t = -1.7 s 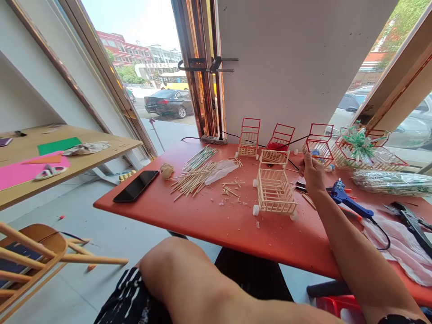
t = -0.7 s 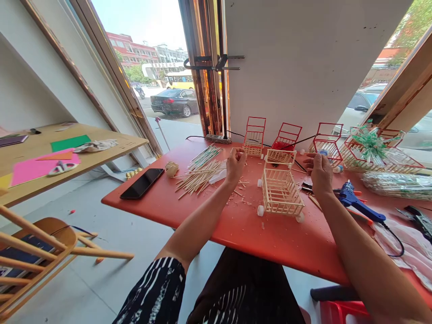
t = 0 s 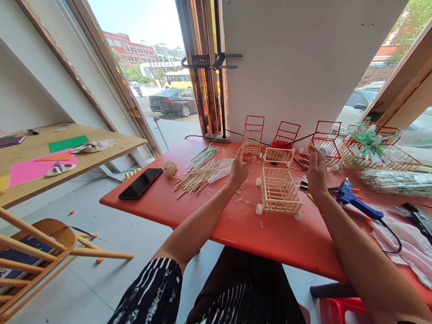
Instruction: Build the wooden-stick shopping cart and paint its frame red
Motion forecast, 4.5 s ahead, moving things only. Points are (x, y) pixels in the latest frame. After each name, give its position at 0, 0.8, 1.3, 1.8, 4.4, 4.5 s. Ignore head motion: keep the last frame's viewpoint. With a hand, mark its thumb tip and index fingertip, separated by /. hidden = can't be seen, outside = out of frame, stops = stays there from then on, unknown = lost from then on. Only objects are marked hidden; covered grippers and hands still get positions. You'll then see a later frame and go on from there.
left hand: (257, 155)/(250, 142) (255, 156)/(248, 141) (259, 155)/(250, 141) (260, 162)/(253, 141) (259, 149)/(255, 132) (262, 146)/(259, 132)

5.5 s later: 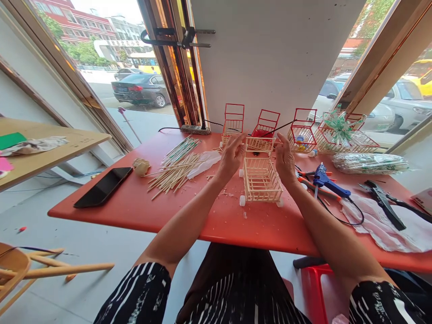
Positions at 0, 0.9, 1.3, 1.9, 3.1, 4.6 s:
left hand: (247, 143)/(252, 131) (247, 143)/(251, 133) (248, 144)/(252, 136) (245, 150)/(252, 135) (244, 161)/(254, 134) (245, 162)/(253, 132)
right hand: (279, 144)/(275, 134) (278, 145)/(272, 138) (277, 145)/(272, 139) (274, 146)/(270, 137) (269, 149)/(270, 135) (266, 151)/(269, 135)

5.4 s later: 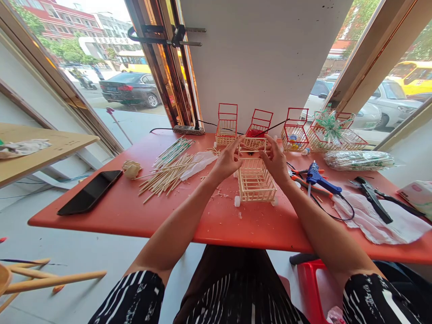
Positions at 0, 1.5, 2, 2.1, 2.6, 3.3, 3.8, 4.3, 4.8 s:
left hand: (238, 161)/(246, 131) (242, 158)/(236, 129) (230, 146)/(231, 142) (232, 153)/(234, 150) (248, 160)/(239, 162) (241, 159)/(240, 162) (236, 156)/(234, 157) stops
right hand: (259, 149)/(263, 134) (268, 144)/(267, 134) (276, 140)/(270, 133) (278, 139)/(270, 133) (281, 136)/(265, 144) (386, 114)/(338, 115) (411, 169)/(395, 166) (294, 134)/(294, 137) (271, 122)/(269, 126)

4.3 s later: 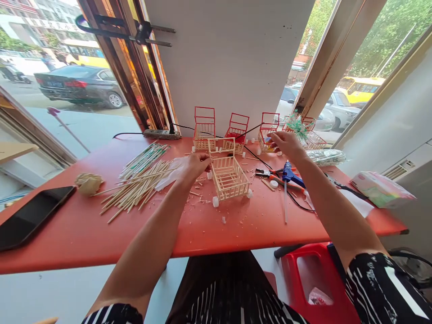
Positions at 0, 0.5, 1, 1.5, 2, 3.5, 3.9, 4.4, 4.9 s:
thin dark paintbrush: (250, 131) (250, 131) (247, 123) (252, 125) (250, 125) (264, 122) (250, 133) (249, 135) (258, 135)
right hand: (269, 136)/(268, 139) (247, 125)/(246, 128) (246, 120)/(245, 126) (250, 125)/(247, 129) (250, 126)/(246, 129) (267, 121)/(264, 123) (250, 134)/(244, 135) (248, 138)/(241, 138) (257, 135)/(251, 136)

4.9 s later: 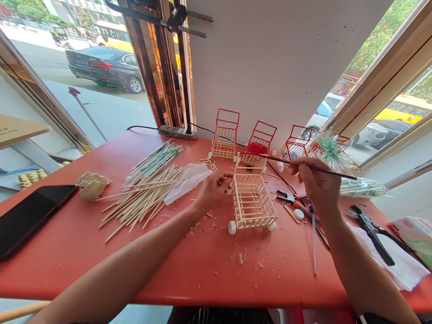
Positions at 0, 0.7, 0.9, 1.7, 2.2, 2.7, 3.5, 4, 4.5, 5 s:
thin dark paintbrush: (304, 167) (306, 175) (301, 177) (312, 173) (312, 171) (294, 160) (279, 133) (296, 137) (321, 179) (304, 190)
right hand: (299, 164)/(290, 163) (298, 173)/(289, 172) (294, 176)/(285, 175) (307, 171)/(298, 171) (305, 167)/(296, 167) (286, 157)/(278, 157) (280, 126)/(280, 132) (297, 127)/(298, 134) (318, 179)/(306, 173) (301, 191)/(295, 181)

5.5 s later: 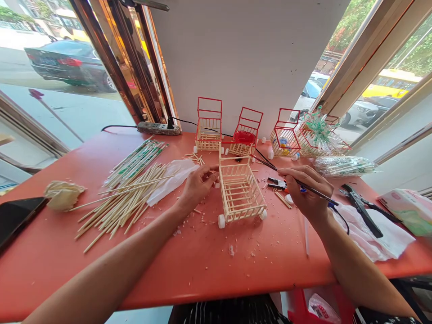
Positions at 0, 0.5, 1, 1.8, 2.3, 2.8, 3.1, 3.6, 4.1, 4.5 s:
thin dark paintbrush: (292, 176) (289, 176) (286, 177) (290, 177) (289, 179) (294, 177) (299, 174) (300, 165) (302, 168) (299, 169)
right hand: (288, 177)/(276, 173) (285, 176)/(275, 169) (283, 177)/(274, 172) (286, 175)/(277, 170) (285, 177)/(274, 173) (289, 175)/(279, 172) (292, 170)/(283, 165) (297, 159)/(286, 161) (295, 163)/(285, 160) (292, 165)/(282, 160)

